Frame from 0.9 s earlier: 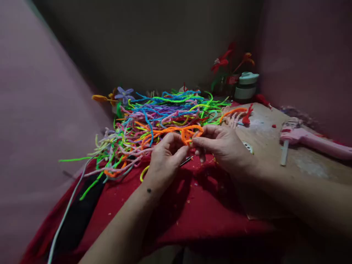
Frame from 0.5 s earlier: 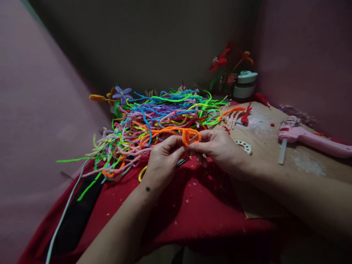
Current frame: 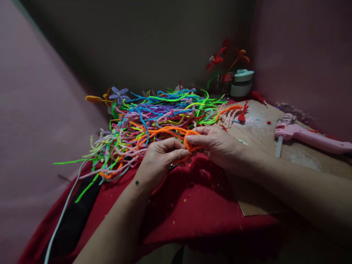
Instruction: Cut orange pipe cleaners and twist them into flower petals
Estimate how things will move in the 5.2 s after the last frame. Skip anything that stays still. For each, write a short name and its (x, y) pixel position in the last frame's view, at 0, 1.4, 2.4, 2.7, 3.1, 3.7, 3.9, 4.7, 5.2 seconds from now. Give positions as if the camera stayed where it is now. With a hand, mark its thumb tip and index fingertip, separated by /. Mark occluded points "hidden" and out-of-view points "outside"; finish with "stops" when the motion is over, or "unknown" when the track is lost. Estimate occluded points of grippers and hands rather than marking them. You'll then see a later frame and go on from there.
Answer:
orange pipe cleaner petal: (190, 142) (186, 141) (180, 147) (181, 148) (181, 146) (182, 149) (180, 147) (180, 152) (181, 152)
left hand: (191, 153)/(187, 155) (188, 146)/(188, 149) (184, 146)/(184, 145) (184, 147)/(184, 147) (184, 146)/(184, 148) (184, 145)/(182, 149) (185, 145)/(181, 150) (186, 148)/(179, 155) (185, 147)/(180, 156)
right hand: (186, 141)/(190, 144) (185, 144)/(187, 141) (183, 155)/(189, 160) (184, 157)/(190, 162) (183, 154)/(186, 161) (186, 151)/(181, 153) (188, 150)/(185, 155) (188, 154)/(187, 159) (183, 158)/(189, 165)

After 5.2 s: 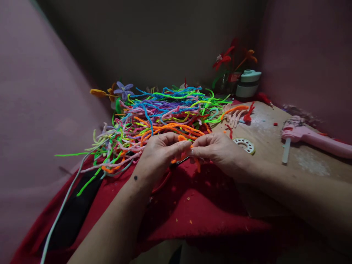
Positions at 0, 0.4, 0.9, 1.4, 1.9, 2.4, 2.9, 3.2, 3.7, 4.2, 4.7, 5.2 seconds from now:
orange pipe cleaner petal: (188, 148) (192, 150) (189, 151) (191, 144) (193, 141) (194, 137) (196, 130) (199, 131) stops
left hand: (192, 144)/(186, 152) (192, 141)/(186, 151) (187, 137)/(186, 146) (189, 139)/(186, 147) (191, 141)/(187, 150) (192, 142)/(192, 147) (199, 144)/(196, 148) (199, 143)/(198, 149) (200, 150)/(202, 150) (199, 151)/(203, 154) (198, 147)/(200, 149) (196, 144)/(196, 149)
right hand: (189, 154)/(195, 162) (187, 154)/(198, 163) (188, 157)/(198, 163) (188, 151)/(197, 159) (190, 150)/(199, 154) (194, 143)/(195, 143) (192, 136)/(197, 139) (191, 137)/(197, 143) (197, 132)/(201, 136) (196, 132)/(202, 137) (194, 137)/(199, 142) (195, 138)/(202, 144)

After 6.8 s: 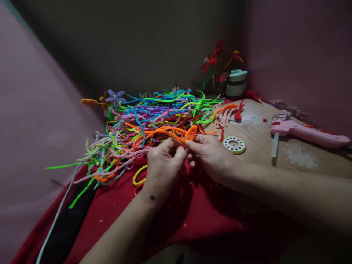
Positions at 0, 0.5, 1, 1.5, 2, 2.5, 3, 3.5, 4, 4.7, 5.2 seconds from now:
red and yellow handled scissors: (161, 168) (161, 168) (161, 168) (162, 170) (159, 179) (168, 175) (170, 174) (169, 174) (170, 174) (171, 174) (172, 173)
left hand: (184, 150)/(187, 154) (181, 144)/(181, 150) (180, 147)/(181, 154) (149, 180)/(154, 182) (153, 194)/(158, 170) (160, 189)/(166, 168) (163, 187)/(169, 167) (166, 188)/(169, 168) (165, 189)/(168, 168) (163, 188)/(170, 168) (165, 186)/(170, 166)
right hand: (182, 143)/(184, 147) (186, 140)/(188, 145) (185, 143)/(188, 147) (185, 142)/(190, 146) (186, 138)/(190, 143) stops

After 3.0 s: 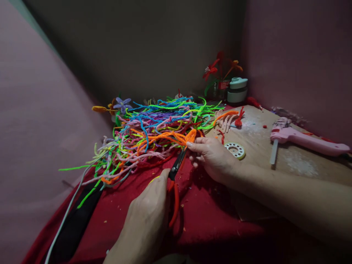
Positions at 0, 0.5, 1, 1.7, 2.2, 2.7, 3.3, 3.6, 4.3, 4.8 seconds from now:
orange pipe cleaner petal: (190, 138) (190, 139) (190, 138) (191, 139) (191, 140) (190, 141) (190, 142) (189, 142) (187, 144) (187, 141)
red and yellow handled scissors: (171, 178) (171, 179) (171, 178) (172, 178) (173, 177) (174, 177) (172, 177) (170, 178) (168, 181) (155, 180)
left hand: (164, 190)/(170, 172) (167, 192)/(171, 172) (167, 192)/(170, 173) (165, 192)/(172, 172) (167, 190)/(172, 170) (164, 190)/(171, 170) (162, 191)/(170, 170) (156, 193)/(167, 170) (156, 195)/(167, 172) (145, 194)/(154, 175)
right hand: (186, 145)/(191, 150) (187, 145)/(191, 150) (186, 145)/(191, 151) (187, 146)/(191, 150) (187, 146)/(191, 148) (189, 151)/(189, 148) (188, 152)/(190, 149) (189, 151)/(191, 149) (186, 151)/(190, 154) (185, 148)/(187, 150)

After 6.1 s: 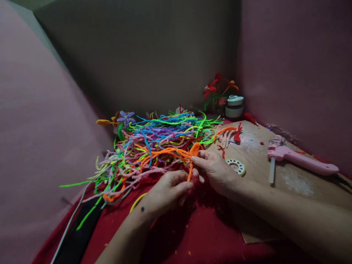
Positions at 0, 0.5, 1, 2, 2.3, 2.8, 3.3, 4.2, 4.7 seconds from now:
orange pipe cleaner petal: (194, 153) (189, 159) (184, 167) (184, 175) (185, 176) (189, 157) (191, 161) (189, 163) (191, 165)
left hand: (198, 183)/(195, 188) (188, 172)/(187, 178) (183, 170)/(182, 173) (186, 171)/(187, 174) (184, 171)/(186, 175) (177, 160)/(180, 165) (189, 169)/(187, 167) (188, 170)/(188, 173) (188, 172)/(188, 178)
right hand: (189, 157)/(191, 164) (187, 165)/(192, 171) (184, 176)/(189, 180) (185, 182)/(189, 185) (184, 183)/(193, 187) (187, 164)/(196, 171) (189, 169)/(191, 171) (189, 166)/(188, 170) (190, 169)/(190, 173)

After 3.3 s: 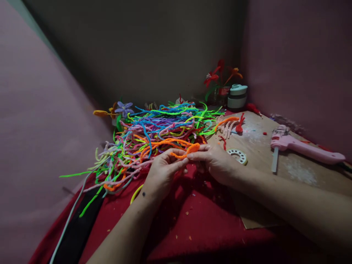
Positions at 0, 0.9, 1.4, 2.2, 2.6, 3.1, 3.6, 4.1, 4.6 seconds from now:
orange pipe cleaner petal: (191, 150) (190, 153) (191, 155) (191, 152) (192, 152) (190, 156) (191, 156) (190, 154) (191, 160)
left hand: (189, 159)/(187, 157) (188, 160)/(188, 163) (188, 162)/(188, 168) (188, 160)/(188, 159) (185, 164)/(191, 163) (184, 164)/(183, 166) (187, 167)/(187, 172) (182, 156)/(187, 163) (186, 167)/(183, 180)
right hand: (189, 158)/(191, 161) (189, 156)/(189, 160) (190, 159)/(190, 162) (190, 161)/(194, 166) (190, 161)/(195, 165) (191, 163)/(189, 166) (192, 164)/(194, 168) (192, 163)/(193, 167) (189, 166)/(190, 169)

